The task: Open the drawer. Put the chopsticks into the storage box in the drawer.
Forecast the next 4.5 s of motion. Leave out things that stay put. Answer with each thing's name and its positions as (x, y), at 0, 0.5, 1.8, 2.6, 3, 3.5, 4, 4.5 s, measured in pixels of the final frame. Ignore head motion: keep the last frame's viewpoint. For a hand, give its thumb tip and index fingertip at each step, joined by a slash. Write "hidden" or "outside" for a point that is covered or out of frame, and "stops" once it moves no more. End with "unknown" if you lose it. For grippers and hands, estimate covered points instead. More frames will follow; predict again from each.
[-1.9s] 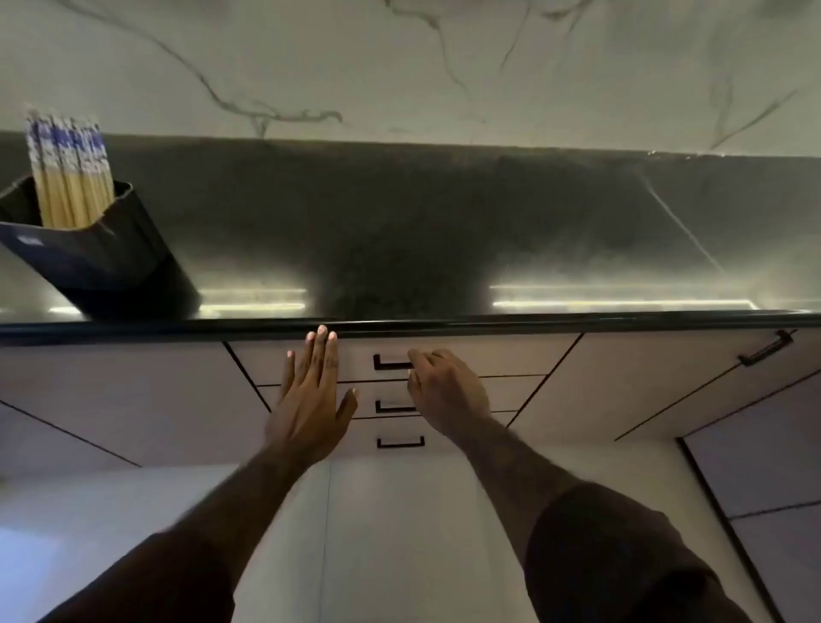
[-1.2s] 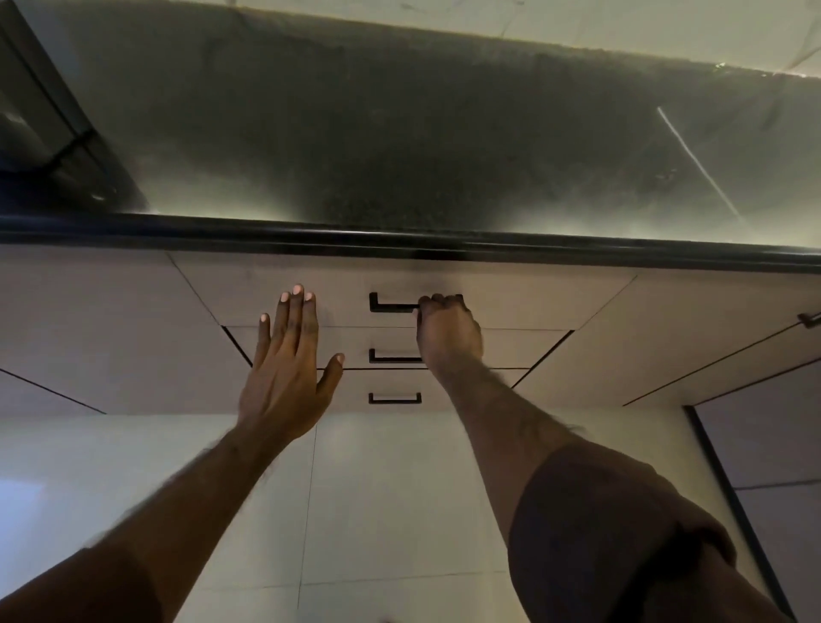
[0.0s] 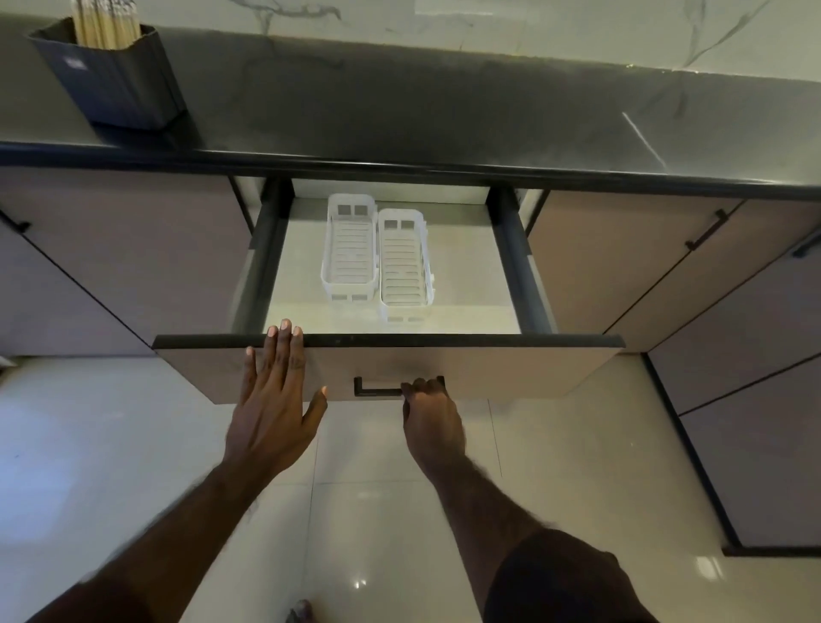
wide drawer with black handle: (390, 303) (392, 328) (399, 321) stops
bunch of blue-patterned wooden chopsticks: hidden hidden hidden hidden hidden (88, 32) (79, 26) outside
left hand: (326, 386)/(294, 333) (320, 461)/(287, 397) (268, 231)/(196, 119) outside outside outside outside outside
right hand: (400, 404)/(402, 387) (405, 464)/(407, 429) (302, 222)/(320, 178) outside outside outside outside outside

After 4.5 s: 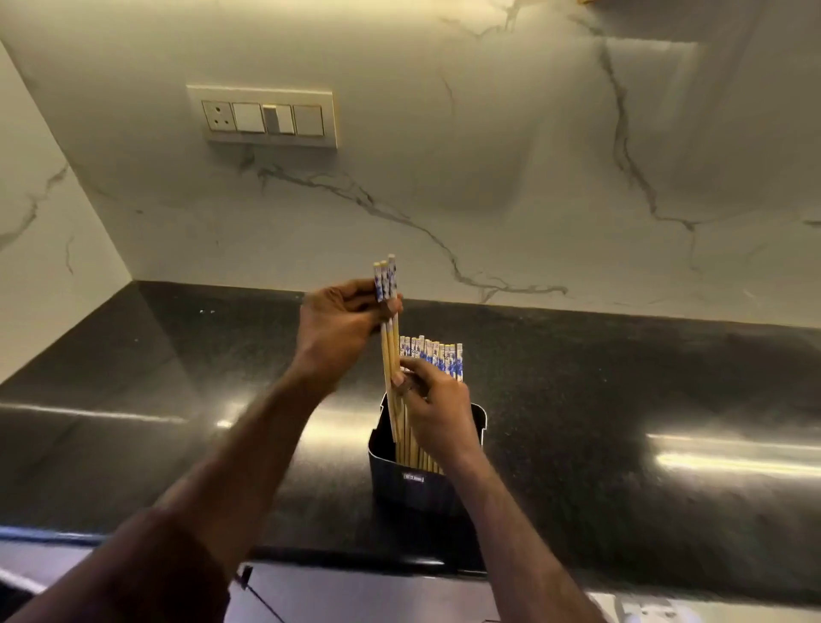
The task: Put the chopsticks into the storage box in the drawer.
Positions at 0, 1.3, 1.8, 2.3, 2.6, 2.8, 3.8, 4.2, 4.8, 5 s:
bunch of blue-patterned wooden chopsticks: (393, 357) outside outside outside outside outside stops
bunch of blue-patterned wooden chopsticks: hidden hidden hidden hidden hidden hidden hidden (399, 398) (387, 381) (387, 350)
left hand: (398, 309)/(394, 281) outside outside outside outside outside (390, 380)/(384, 351) (396, 375)/(392, 355) (391, 350)/(392, 333) (385, 301)/(387, 281)
right hand: (397, 375)/(395, 357) outside outside outside outside outside (405, 407)/(405, 385) (392, 405)/(394, 385) (399, 393)/(404, 377) (394, 367)/(402, 348)

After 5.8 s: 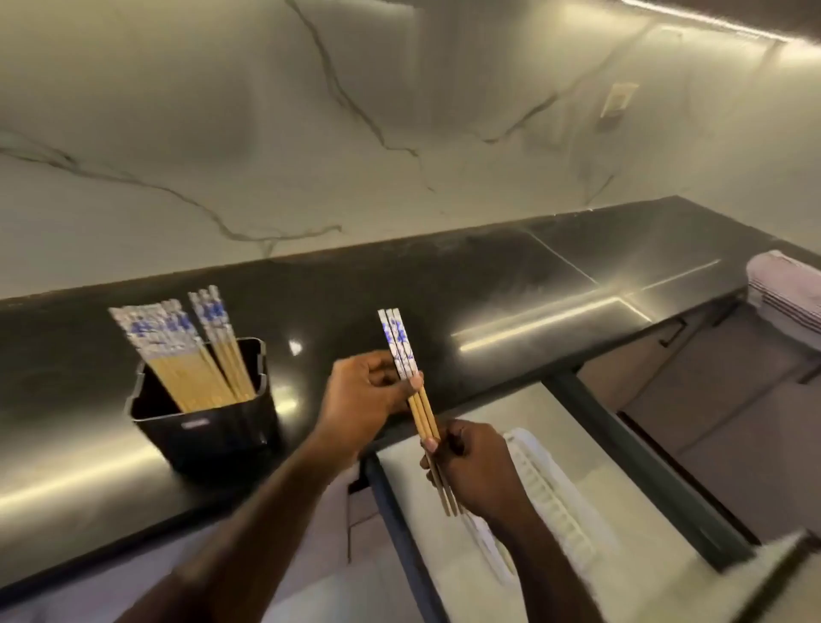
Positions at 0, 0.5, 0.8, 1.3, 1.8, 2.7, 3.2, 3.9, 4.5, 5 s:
bunch of blue-patterned wooden chopsticks: (421, 411) (496, 486) (491, 499) (488, 508) (485, 516) (479, 511) (483, 516) (478, 491) stops
left hand: (420, 384)/(416, 367) (508, 488)/(492, 467) (498, 497)/(480, 461) (497, 511)/(488, 470) (496, 511)/(486, 476) (494, 515)/(485, 481) (496, 502)/(484, 494) (484, 381)/(479, 358) (161, 284)/(156, 263) (146, 326)/(144, 322)
right hand: (424, 437)/(421, 448) (521, 521)/(519, 530) (504, 508)/(508, 520) (504, 522)/(502, 518) (497, 525)/(497, 505) (495, 531)/(495, 512) (501, 533)/(496, 517) (503, 377)/(504, 375) (198, 294)/(197, 285) (149, 353)/(153, 350)

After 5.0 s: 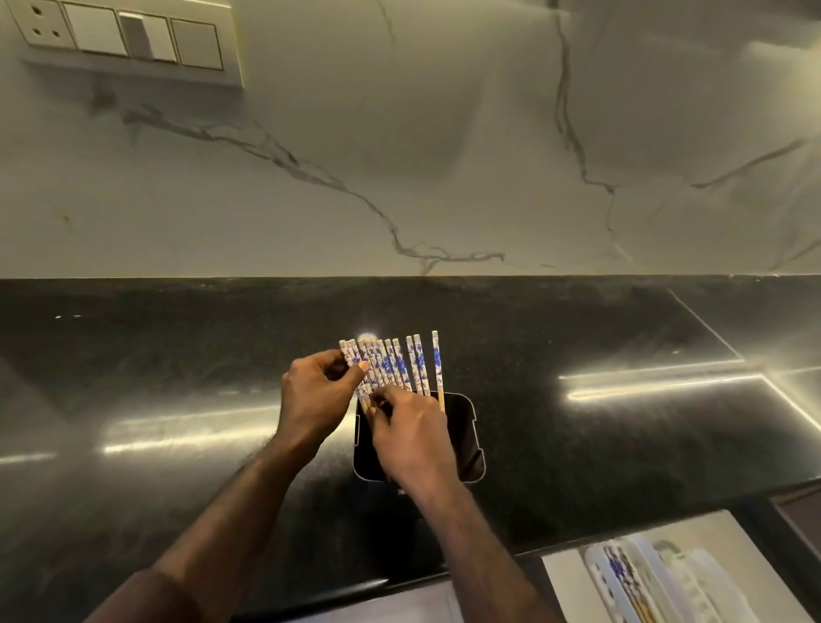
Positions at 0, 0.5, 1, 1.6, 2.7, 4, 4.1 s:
bunch of blue-patterned wooden chopsticks: (372, 405) (393, 370) (764, 460) outside outside stops
left hand: (364, 362)/(368, 361) (384, 311)/(384, 292) (688, 338)/(686, 318) (782, 590)/(779, 579) outside/(648, 603) outside outside/(641, 620)
right hand: (372, 399)/(369, 391) (390, 388)/(389, 368) (638, 473)/(629, 456) outside outside outside outside

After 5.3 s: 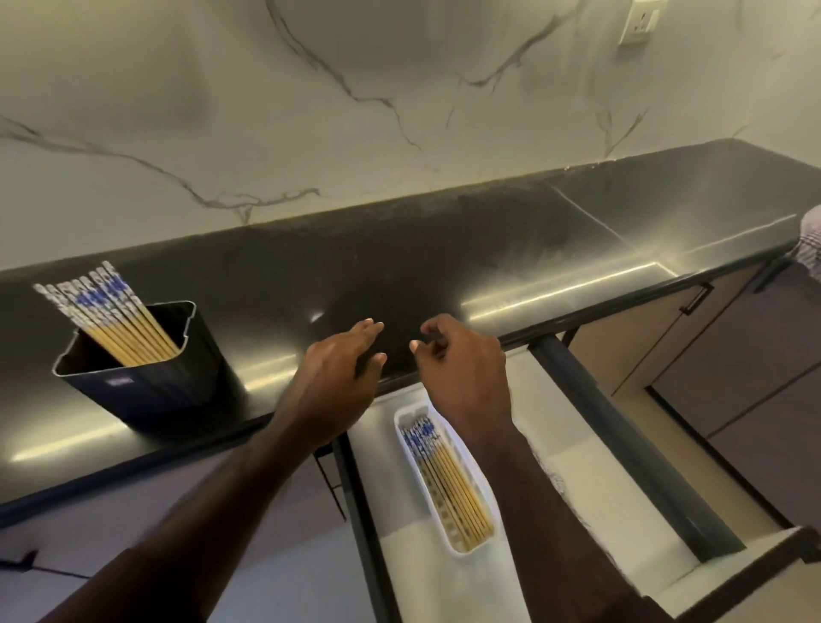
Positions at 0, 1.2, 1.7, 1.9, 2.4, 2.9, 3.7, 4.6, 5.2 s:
bunch of blue-patterned wooden chopsticks: hidden hidden (68, 321) (61, 319) (64, 321) (49, 312) outside (205, 374) (548, 486)
left hand: (381, 353)/(380, 317) (28, 299)/(13, 272) (75, 305)/(57, 289) (77, 305)/(64, 285) (79, 297)/(65, 283) (49, 279)/(37, 263) outside (219, 317)/(231, 285) (540, 446)/(536, 433)
right hand: (412, 340)/(422, 330) (57, 313)/(63, 298) (84, 325)/(87, 319) (87, 328)/(87, 326) (91, 333)/(92, 329) (74, 312)/(87, 305) outside (275, 460)/(260, 464) (572, 558)/(555, 569)

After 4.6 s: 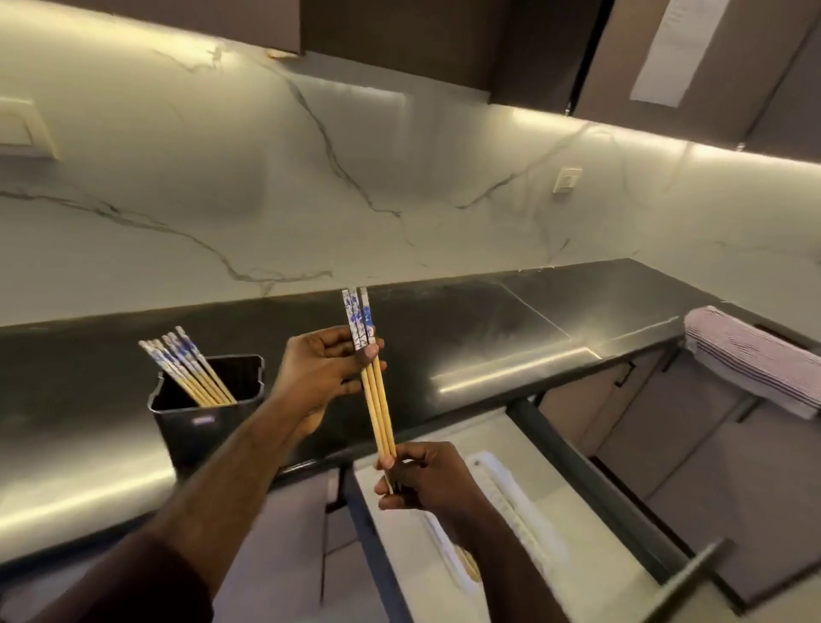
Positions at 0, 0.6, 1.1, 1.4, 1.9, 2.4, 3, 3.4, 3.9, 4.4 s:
bunch of blue-patterned wooden chopsticks: (373, 389) (566, 488) (534, 497) (517, 506) (509, 522) (505, 525) (514, 532) (514, 532) hidden hidden
left hand: (376, 354)/(374, 335) (553, 464)/(549, 456) (530, 492)/(514, 478) (514, 505)/(486, 472) (510, 526)/(499, 499) (511, 525)/(496, 518) (524, 489)/(519, 475) (551, 465)/(540, 441) (488, 498)/(474, 457) (169, 495)/(171, 449)
right hand: (388, 464)/(376, 468) (584, 551)/(575, 559) (560, 543)/(553, 548) (539, 553)/(538, 553) (522, 560)/(529, 556) (518, 542)/(513, 533) (545, 491)/(532, 479) (589, 467)/(576, 444) (548, 490)/(526, 464) (238, 482)/(227, 452)

